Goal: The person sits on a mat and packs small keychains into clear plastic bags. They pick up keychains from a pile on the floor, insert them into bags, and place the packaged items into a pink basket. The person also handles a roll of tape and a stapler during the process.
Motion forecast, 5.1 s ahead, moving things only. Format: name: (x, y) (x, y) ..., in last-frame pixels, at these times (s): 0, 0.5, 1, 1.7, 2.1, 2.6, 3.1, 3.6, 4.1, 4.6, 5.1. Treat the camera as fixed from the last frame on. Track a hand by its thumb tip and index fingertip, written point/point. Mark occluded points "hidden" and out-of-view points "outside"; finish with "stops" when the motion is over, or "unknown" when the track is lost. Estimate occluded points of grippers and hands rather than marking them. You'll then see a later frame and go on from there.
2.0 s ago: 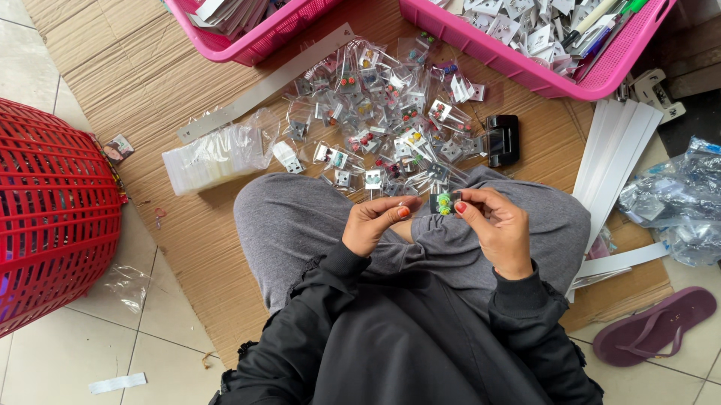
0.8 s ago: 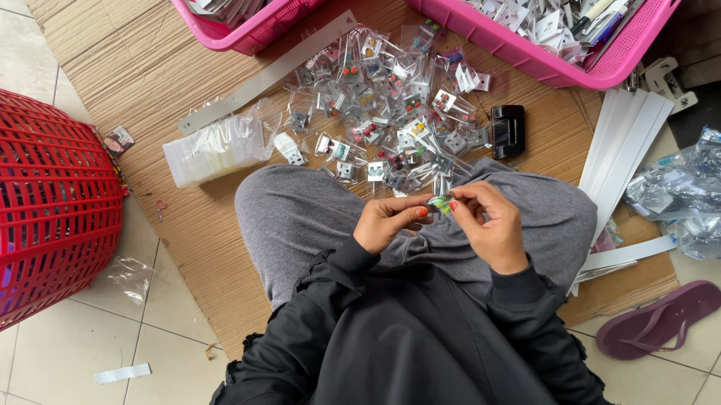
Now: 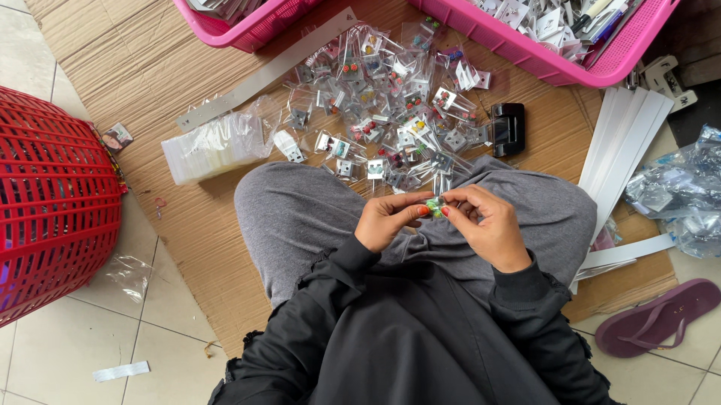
green earring card: (435, 207) (435, 212) (437, 212) (426, 210) (423, 208) (431, 212) (432, 213) (430, 213) (426, 214) (427, 219) (429, 225)
small clear plastic bag: (428, 208) (425, 211) (422, 211) (418, 208) (417, 207) (420, 210) (421, 211) (424, 214) (422, 215) (421, 224) (425, 229)
left hand: (429, 209)/(430, 193) (426, 206)/(427, 196) (432, 216)/(431, 196) (427, 211)/(420, 194) (422, 214)/(418, 188) (430, 218)/(427, 193) (428, 213)/(425, 190) (434, 222)/(433, 198) (427, 216)/(428, 197) (427, 217)/(430, 204) (427, 217)/(437, 213)
right hand: (445, 207)/(442, 198) (445, 217)/(445, 202) (445, 204)/(441, 196) (436, 214)/(435, 207) (437, 214)/(435, 210) (440, 212)/(443, 208) (440, 211)/(443, 206) (439, 212)/(441, 207) (442, 223)/(440, 211) (440, 231)/(442, 222) (447, 232)/(441, 229)

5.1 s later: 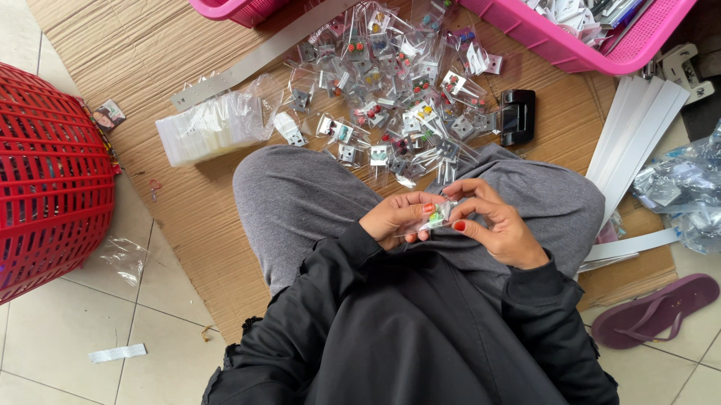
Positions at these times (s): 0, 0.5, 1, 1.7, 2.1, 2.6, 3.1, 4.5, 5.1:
green earring card: (436, 216) (429, 212) (425, 203) (418, 196) (416, 193) (415, 189) (427, 217) (409, 143) (409, 143)
small clear plastic bag: (431, 219) (427, 218) (429, 203) (431, 197) (430, 197) (428, 193) (433, 209) (411, 144) (411, 144)
left hand: (434, 208)/(443, 203) (433, 212)/(435, 200) (426, 211)/(423, 182) (423, 194)/(422, 177) (425, 197)/(425, 179) (423, 194)/(422, 178) (434, 200)/(433, 183) (265, 106)/(267, 108) (240, 109)/(240, 111)
right hand: (454, 223)/(449, 220) (447, 225)/(445, 208) (452, 221)/(442, 210) (440, 228)/(435, 202) (437, 225)/(433, 197) (429, 230)/(428, 192) (445, 203)/(453, 199) (498, 185)/(505, 171) (490, 187)/(490, 178)

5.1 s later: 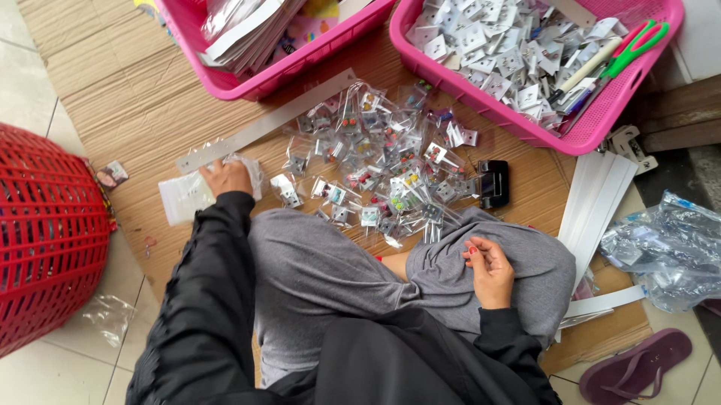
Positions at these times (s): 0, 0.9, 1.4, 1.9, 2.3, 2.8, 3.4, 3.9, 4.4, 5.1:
dark blue earring card: hidden hidden (581, 25) (470, 237) (424, 272) (441, 279) (469, 249) (442, 269) (434, 272) (430, 272)
small clear plastic bag: hidden (355, 184) (365, 183) (373, 198) (396, 250) (402, 257) (430, 260) (431, 267) (427, 271) (425, 270)
left hand: (240, 170)/(240, 172) (347, 172)/(354, 174) (356, 170)/(362, 179) (362, 191)/(373, 193) (389, 250)/(394, 244) (396, 263)/(400, 255) (426, 271)/(427, 260) (423, 277)/(426, 266) (422, 281)/(425, 269) (435, 280)/(434, 265)
right hand: (473, 248)/(473, 239) (550, 42)/(557, 27) (579, 34)/(591, 5) (478, 243)/(471, 225) (428, 278)/(422, 264) (443, 286)/(444, 288) (480, 260)/(487, 241) (454, 273)/(452, 261) (444, 279)/(439, 269) (442, 274)/(441, 271)

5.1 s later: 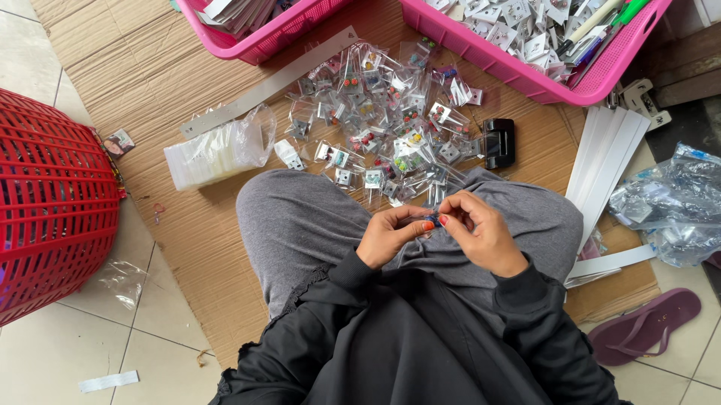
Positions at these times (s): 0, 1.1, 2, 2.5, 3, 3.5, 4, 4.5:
dark blue earring card: (431, 219) (414, 212) (408, 211) (398, 208) (408, 227) (404, 189) stops
small clear plastic bag: (426, 218) (425, 210) (425, 211) (417, 210) (414, 220) (404, 189) stops
left hand: (435, 226)/(435, 213) (416, 218)/(417, 202) (424, 219)/(423, 203) (414, 211)/(414, 197) (408, 209)/(408, 210) (384, 161)/(381, 146) (350, 127)/(354, 122) (358, 122)/(365, 123)
right hand: (442, 216)/(441, 212) (431, 228)/(426, 211) (429, 238)/(424, 215) (443, 213)/(453, 194) (434, 213)/(438, 210) (446, 188)/(449, 172) (505, 74)/(501, 64) outside

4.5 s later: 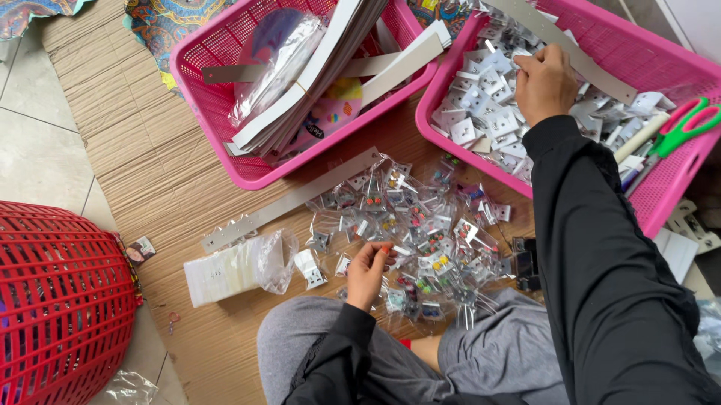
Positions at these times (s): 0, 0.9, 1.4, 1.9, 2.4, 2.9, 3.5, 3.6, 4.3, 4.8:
bright blue earring card: hidden (533, 35) (409, 254) stops
cardboard strip with attached earring packets: (554, 37) (554, 37) (554, 37) outside (505, 29) (309, 229) (318, 180) stops
left hand: (383, 249)/(391, 248) (393, 249)/(401, 248) (403, 254)/(412, 255) (409, 258)/(410, 256) (413, 264)/(418, 258) (411, 264)/(415, 253) (411, 264)/(416, 257) (411, 264)/(416, 256) (412, 262)/(416, 257) (409, 258)/(413, 255)
right hand: (524, 68)/(515, 59) (539, 47)/(540, 48) (466, 171)/(452, 166) (568, 30)/(570, 27) (578, 39)/(554, 30) (311, 218)/(298, 222) (491, 23)/(484, 7) (512, 15)/outside (505, 19)/outside (497, 22)/(503, 4)

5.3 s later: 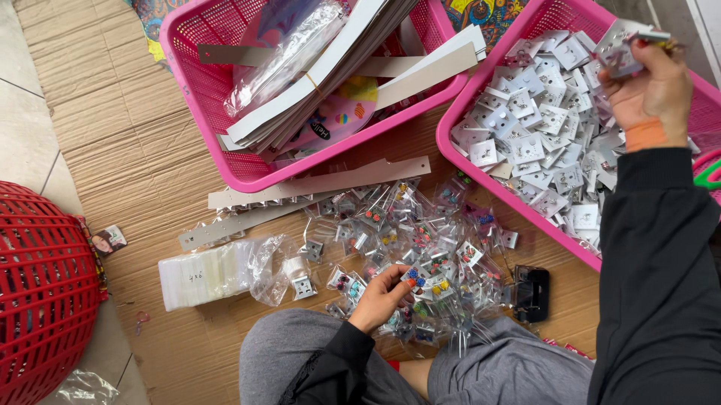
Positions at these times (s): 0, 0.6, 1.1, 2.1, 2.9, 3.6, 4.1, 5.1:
bright blue earring card: (413, 278) (408, 276) (409, 279) (408, 279) (413, 282) (415, 283) (417, 286) (464, 374)
bunch of earring cards: (631, 47) (620, 146) (620, 176) (567, 285) (567, 291) stops
red earring card: hidden hidden hidden hidden hidden (516, 60) (611, 229) (564, 356)
left hand: (413, 281)/(416, 276) (406, 280)/(410, 273) (408, 282)/(412, 278) (408, 285)/(412, 273) (411, 285)/(415, 278) (413, 286)/(417, 280) (415, 289)/(414, 278) (392, 336)/(384, 314)
right hand: (633, 46)/(632, 42) (625, 143)/(634, 126) (615, 174)/(623, 163) (558, 286)/(568, 278) (632, 297)/(620, 288) (507, 63)/(511, 55) (622, 208)/(616, 202) (467, 389)/(467, 377)

